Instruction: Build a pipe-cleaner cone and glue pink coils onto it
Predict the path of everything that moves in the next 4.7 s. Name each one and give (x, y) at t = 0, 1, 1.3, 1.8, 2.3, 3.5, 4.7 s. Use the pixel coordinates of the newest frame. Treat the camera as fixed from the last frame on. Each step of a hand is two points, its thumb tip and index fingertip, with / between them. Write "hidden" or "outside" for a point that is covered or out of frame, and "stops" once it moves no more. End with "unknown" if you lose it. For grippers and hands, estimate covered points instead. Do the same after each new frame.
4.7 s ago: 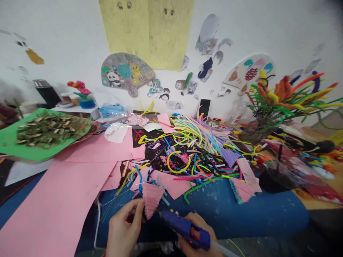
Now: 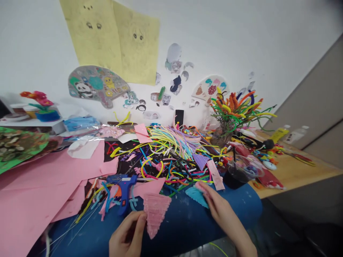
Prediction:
pink pipe-cleaner triangle: hidden (161, 203) (163, 204) (165, 203) (166, 207) (166, 213) (160, 209)
blue pipe-cleaner triangle: (197, 196) (198, 195) (198, 195) (199, 196) (199, 196) (199, 196) (184, 200)
pink and mint pipe-cleaner triangle: (203, 187) (204, 178) stops
right hand: (206, 195)/(199, 183) (208, 194)/(203, 187) (201, 199)/(199, 190) (182, 209)/(175, 210) (172, 212)/(172, 224) (172, 217)/(171, 227) (192, 201)/(191, 210)

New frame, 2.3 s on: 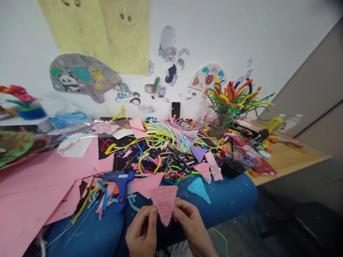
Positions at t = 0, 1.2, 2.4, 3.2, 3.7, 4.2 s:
pink pipe-cleaner triangle: (165, 202) (165, 208) (158, 204) (157, 206) (153, 206) (152, 207)
blue pipe-cleaner triangle: (198, 188) (198, 188) (183, 194) (163, 197) (159, 198) (157, 199)
left hand: (156, 209)/(159, 216) (151, 206)/(153, 211) (147, 211)/(151, 214) (149, 212)/(154, 215) stops
right hand: (171, 207)/(172, 218) (171, 212)/(171, 221) (191, 194)/(190, 203) (170, 207)/(165, 204) (166, 211)/(160, 208) (166, 213)/(158, 208)

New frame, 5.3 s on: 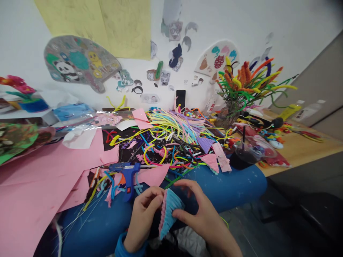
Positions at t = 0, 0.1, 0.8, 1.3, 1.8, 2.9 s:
pink pipe-cleaner triangle: (162, 212) (165, 211) (178, 187) (179, 187) (178, 196) (169, 182)
blue pipe-cleaner triangle: (171, 211) (173, 211) (180, 196) (181, 197) (178, 206) (166, 194)
left hand: (164, 193)/(163, 200) (163, 192)/(166, 198) (178, 194)/(175, 190) (178, 194)/(176, 192) (174, 199)/(173, 199) (163, 191)/(159, 203)
right hand: (174, 210)/(174, 189) (175, 212)/(177, 180) (180, 199)/(179, 188) (182, 197)/(180, 190) (179, 205)/(183, 205) (201, 211)/(193, 215)

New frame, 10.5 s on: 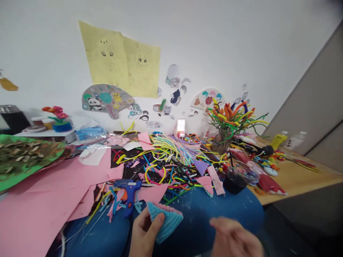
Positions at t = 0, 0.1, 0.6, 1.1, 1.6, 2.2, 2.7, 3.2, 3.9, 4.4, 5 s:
pink pipe-cleaner triangle: (168, 208) (170, 206) (165, 211) (165, 213) (164, 215) (162, 211) (163, 217) (164, 215) (166, 229) (161, 205) (167, 221)
blue pipe-cleaner triangle: (166, 220) (168, 218) (166, 223) (165, 224) (164, 224) (163, 220) (163, 223) (164, 223) (167, 234) (167, 214) (168, 228)
left hand: (164, 210)/(165, 208) (166, 209)/(167, 206) (164, 217)/(165, 214) (151, 214)/(152, 209) (150, 213)/(151, 207) (149, 209)/(150, 207) (148, 219)/(148, 216) (165, 224)/(164, 219) (167, 231)/(166, 226) (167, 220)/(163, 213) (165, 230)/(165, 223)

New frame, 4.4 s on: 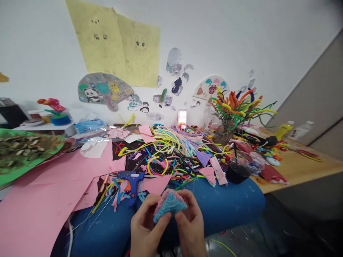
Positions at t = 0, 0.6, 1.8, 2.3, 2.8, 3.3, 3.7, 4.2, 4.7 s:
pink pipe-cleaner triangle: (165, 196) (172, 211) (168, 211) (168, 215) (168, 217) (164, 198) (168, 205) (166, 211) (165, 217)
blue pipe-cleaner triangle: (171, 205) (173, 219) (168, 220) (169, 222) (169, 224) (162, 211) (158, 206) (158, 209) (158, 211)
left hand: (171, 211)/(167, 203) (170, 221)/(169, 214) (169, 221)/(168, 211) (171, 220)/(171, 219) (171, 223)/(172, 220) (162, 203)/(163, 202) (155, 195)/(157, 193) unknown
right hand: (178, 213)/(180, 195) (176, 220)/(173, 212) (180, 222)/(175, 215) (180, 221)/(176, 218) (179, 221)/(177, 221) (178, 228)/(180, 198) (191, 202)/(180, 196) (202, 179)/(202, 174) (216, 174)/(213, 168)

